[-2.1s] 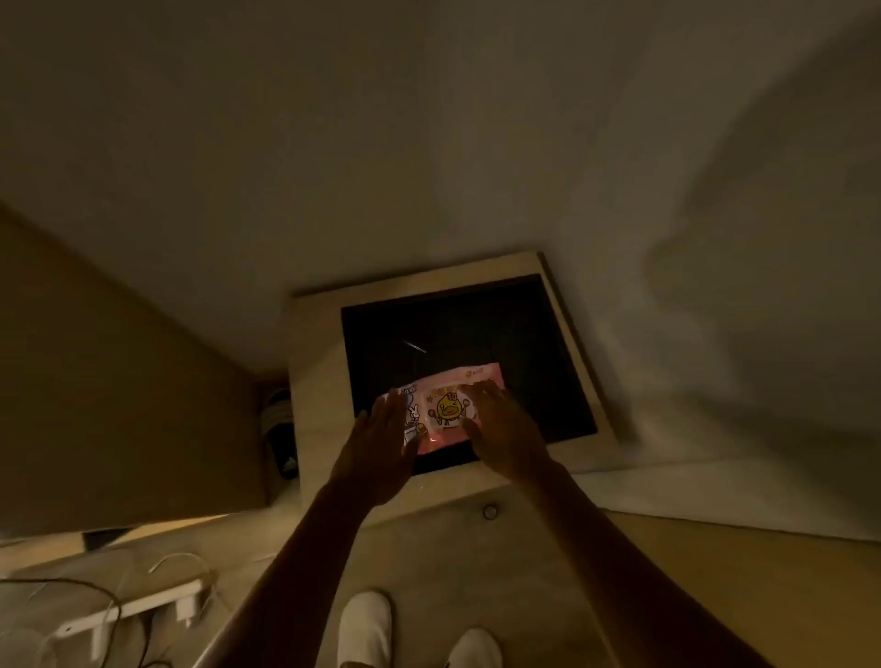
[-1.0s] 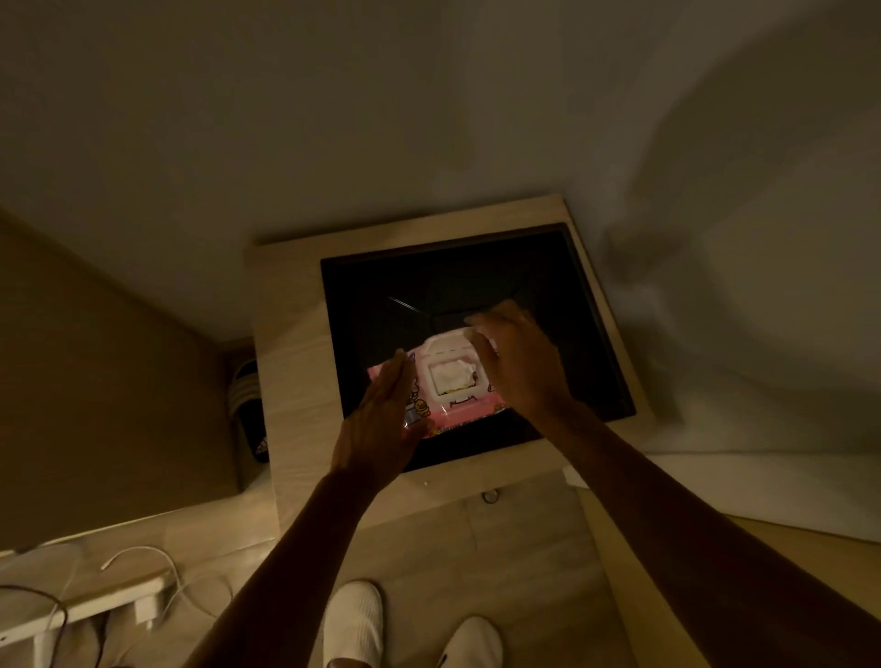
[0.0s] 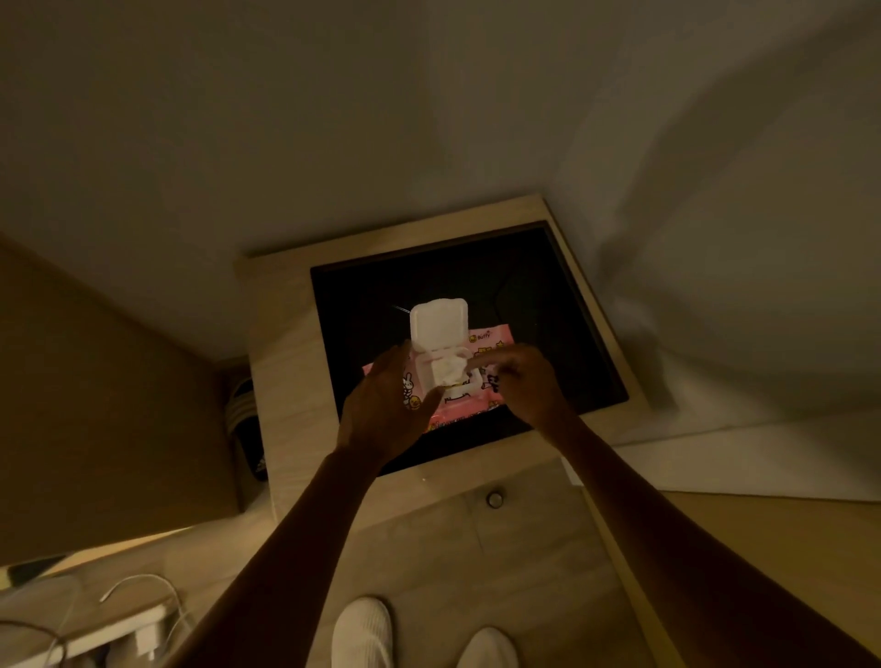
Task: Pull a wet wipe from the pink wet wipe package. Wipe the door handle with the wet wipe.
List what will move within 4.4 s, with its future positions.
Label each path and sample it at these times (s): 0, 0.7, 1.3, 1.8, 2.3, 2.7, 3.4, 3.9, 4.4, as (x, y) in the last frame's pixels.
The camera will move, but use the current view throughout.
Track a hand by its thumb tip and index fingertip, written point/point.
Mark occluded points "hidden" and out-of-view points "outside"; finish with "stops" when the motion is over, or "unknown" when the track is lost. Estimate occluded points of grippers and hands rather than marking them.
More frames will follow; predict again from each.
pink wet wipe package: (442, 379) (447, 379) (443, 380) (449, 388) (453, 389) (458, 386) (447, 380) (453, 376) (453, 376)
white wet wipe: (449, 369) (456, 376) (454, 372) (468, 342) (512, 329) (517, 326) (511, 361) outside hidden
left hand: (444, 391)/(416, 339) (441, 383)/(417, 336) (441, 394)/(418, 336) (442, 396)/(420, 340) (435, 352)/(407, 309) (459, 389)/(444, 358) (456, 424)/(451, 375) outside/(804, 592) unknown
right hand: (502, 364)/(473, 364) (475, 374)/(468, 361) (466, 367)/(461, 370) (501, 327)/(493, 327) (540, 321)/(535, 318) (544, 318)/(540, 314) (538, 353)/(533, 351) outside unknown

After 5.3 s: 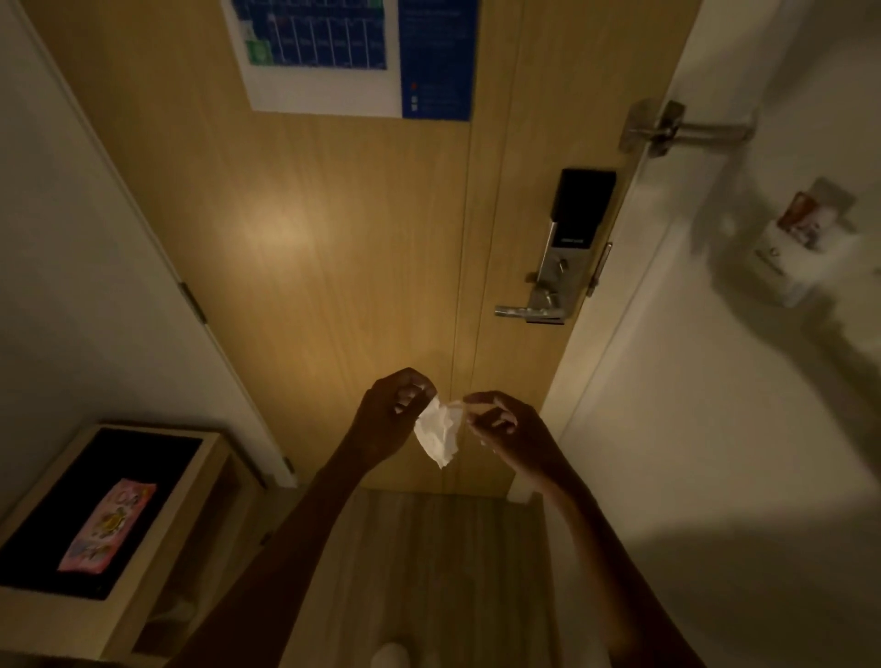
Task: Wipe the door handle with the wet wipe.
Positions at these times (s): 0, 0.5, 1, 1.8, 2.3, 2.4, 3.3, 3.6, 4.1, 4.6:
white wet wipe: (439, 430) (449, 393) (444, 350) (524, 340) (538, 345) (541, 344) (551, 329) (554, 315) (548, 316) (539, 322)
left hand: (429, 392)/(432, 397) (452, 348)/(455, 349) (442, 314)/(444, 312) (498, 333)/(499, 318) (524, 335)/(518, 314) (530, 337)/(527, 325) (516, 323)/(513, 320) (491, 310)/(489, 303) stops
right hand: (463, 415)/(466, 403) (458, 389)/(468, 372) (449, 359)/(458, 354) (531, 326)/(533, 322) (553, 334)/(546, 325) (556, 334)/(547, 324) (565, 314)/(565, 311) (566, 304)/(578, 304) (542, 324)/(545, 301) (538, 334)/(538, 309)

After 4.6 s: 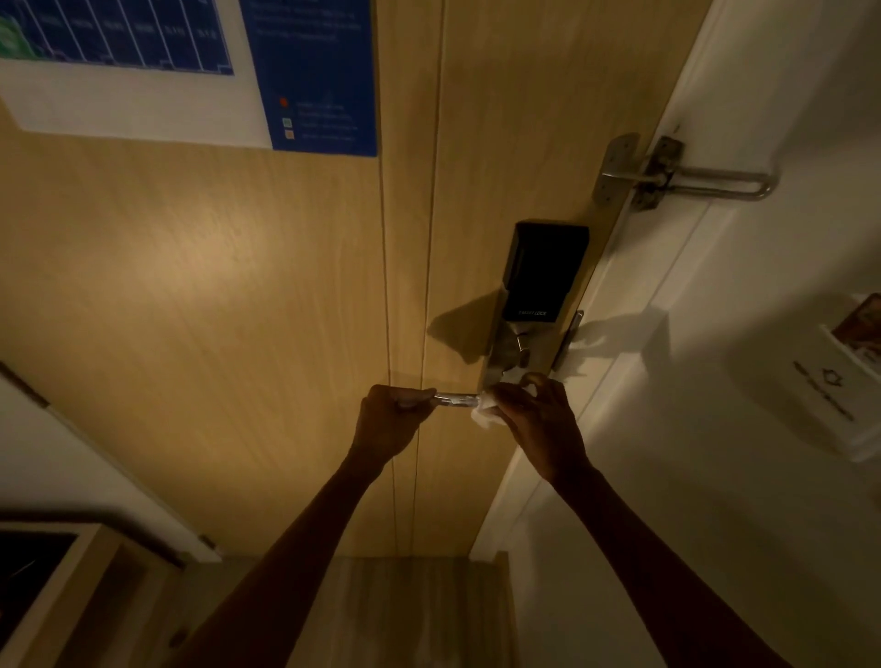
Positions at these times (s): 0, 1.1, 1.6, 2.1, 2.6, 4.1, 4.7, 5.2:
white wet wipe: (493, 406) (471, 405) (488, 401) (474, 408) (501, 407) (468, 413) (466, 412) (449, 417)
left hand: (430, 401)/(430, 391) (430, 397)/(441, 407) (431, 391)/(435, 418) (431, 388)/(438, 412) (431, 395)/(443, 407) (413, 378)/(436, 400) (407, 377)/(434, 400) (410, 364)/(435, 397)
right hand: (492, 421)/(492, 391) (463, 410)/(460, 395) (482, 413)/(485, 398) (471, 421)/(468, 395) (497, 414)/(497, 392) (465, 415)/(470, 401) (463, 409)/(467, 399) (440, 402)/(447, 399)

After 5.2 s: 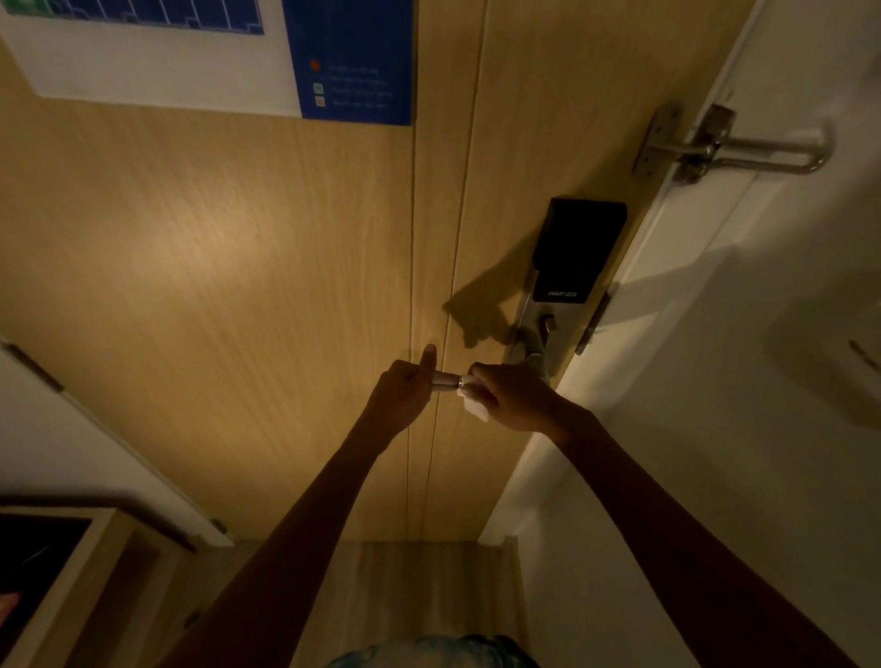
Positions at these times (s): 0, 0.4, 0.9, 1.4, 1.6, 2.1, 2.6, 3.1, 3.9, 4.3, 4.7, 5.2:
white wet wipe: (474, 401) (475, 398) (476, 396) (472, 397) (472, 397) (473, 399) (466, 395) (472, 387) (484, 389) (486, 388) (470, 389) (486, 398)
left hand: (436, 347)/(460, 380) (431, 344)/(462, 379) (431, 343)/(458, 379) (427, 344)/(458, 377) (428, 346)/(459, 379) (421, 341)/(459, 379) (419, 339)/(458, 376) (417, 340)/(457, 379) (416, 339)/(458, 379) (419, 338)/(458, 376) (423, 341)/(457, 376) (422, 345)/(457, 378)
right hand: (464, 385)/(471, 383) (462, 386)/(471, 396) (470, 387)/(469, 381) (465, 385)/(467, 381) (462, 376)/(469, 384) (464, 384)/(461, 382) (467, 398)/(472, 378) (480, 388)/(488, 377) (488, 387)/(495, 376) (485, 387)/(492, 378) (471, 387)/(479, 377) (487, 392)/(496, 382)

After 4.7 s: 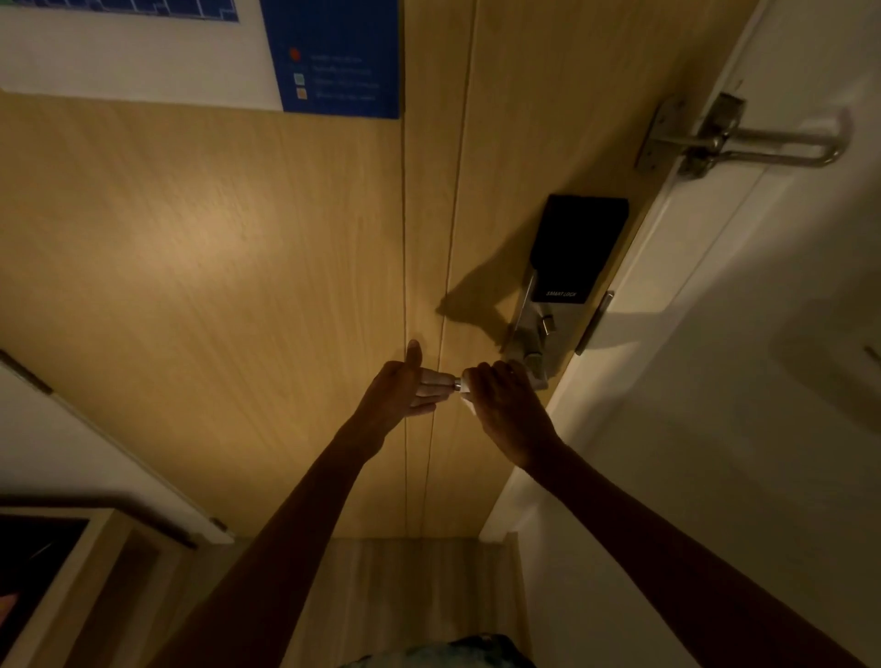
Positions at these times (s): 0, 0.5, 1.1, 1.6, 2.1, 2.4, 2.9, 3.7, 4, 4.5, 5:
white wet wipe: (467, 391) (483, 400) (489, 399) (487, 394) (542, 381) (530, 387) (528, 387) (520, 393) (508, 397) (487, 406) (483, 390)
right hand: (468, 389)/(476, 379) (484, 394)/(493, 384) (486, 400)/(492, 386) (486, 397)/(487, 385) (538, 391)/(536, 368) (531, 375)/(543, 368) (536, 350)/(543, 377) (515, 395)/(521, 370) (502, 394)/(505, 373) (478, 381)/(488, 383) (477, 391)/(478, 379)

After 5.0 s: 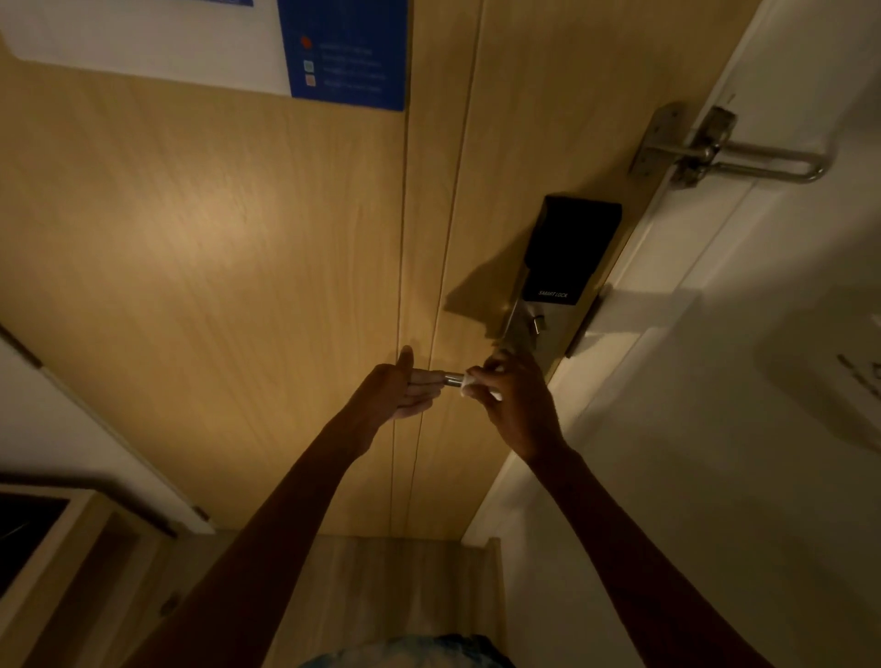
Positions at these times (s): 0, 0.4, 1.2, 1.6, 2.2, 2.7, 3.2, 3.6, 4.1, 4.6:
white wet wipe: (472, 386) (474, 382) (489, 384) (461, 381) (457, 385) (480, 401) (491, 384) (467, 382) (450, 382) (461, 383)
left hand: (410, 349)/(445, 381) (411, 348)/(445, 379) (410, 351)/(442, 381) (409, 350)/(444, 381) (408, 338)/(447, 376) (407, 340)/(447, 376) (406, 343)/(446, 378) (406, 340)/(444, 376) (402, 334)/(441, 370) (405, 328)/(440, 363)
right hand: (466, 387)/(468, 375) (468, 393)/(473, 380) (489, 393)/(494, 375) (460, 396)/(465, 376) (449, 380)/(453, 377) (466, 382)/(468, 378) (492, 392)/(497, 375) (470, 391)/(476, 376) (454, 390)/(459, 374) (463, 391)/(469, 377)

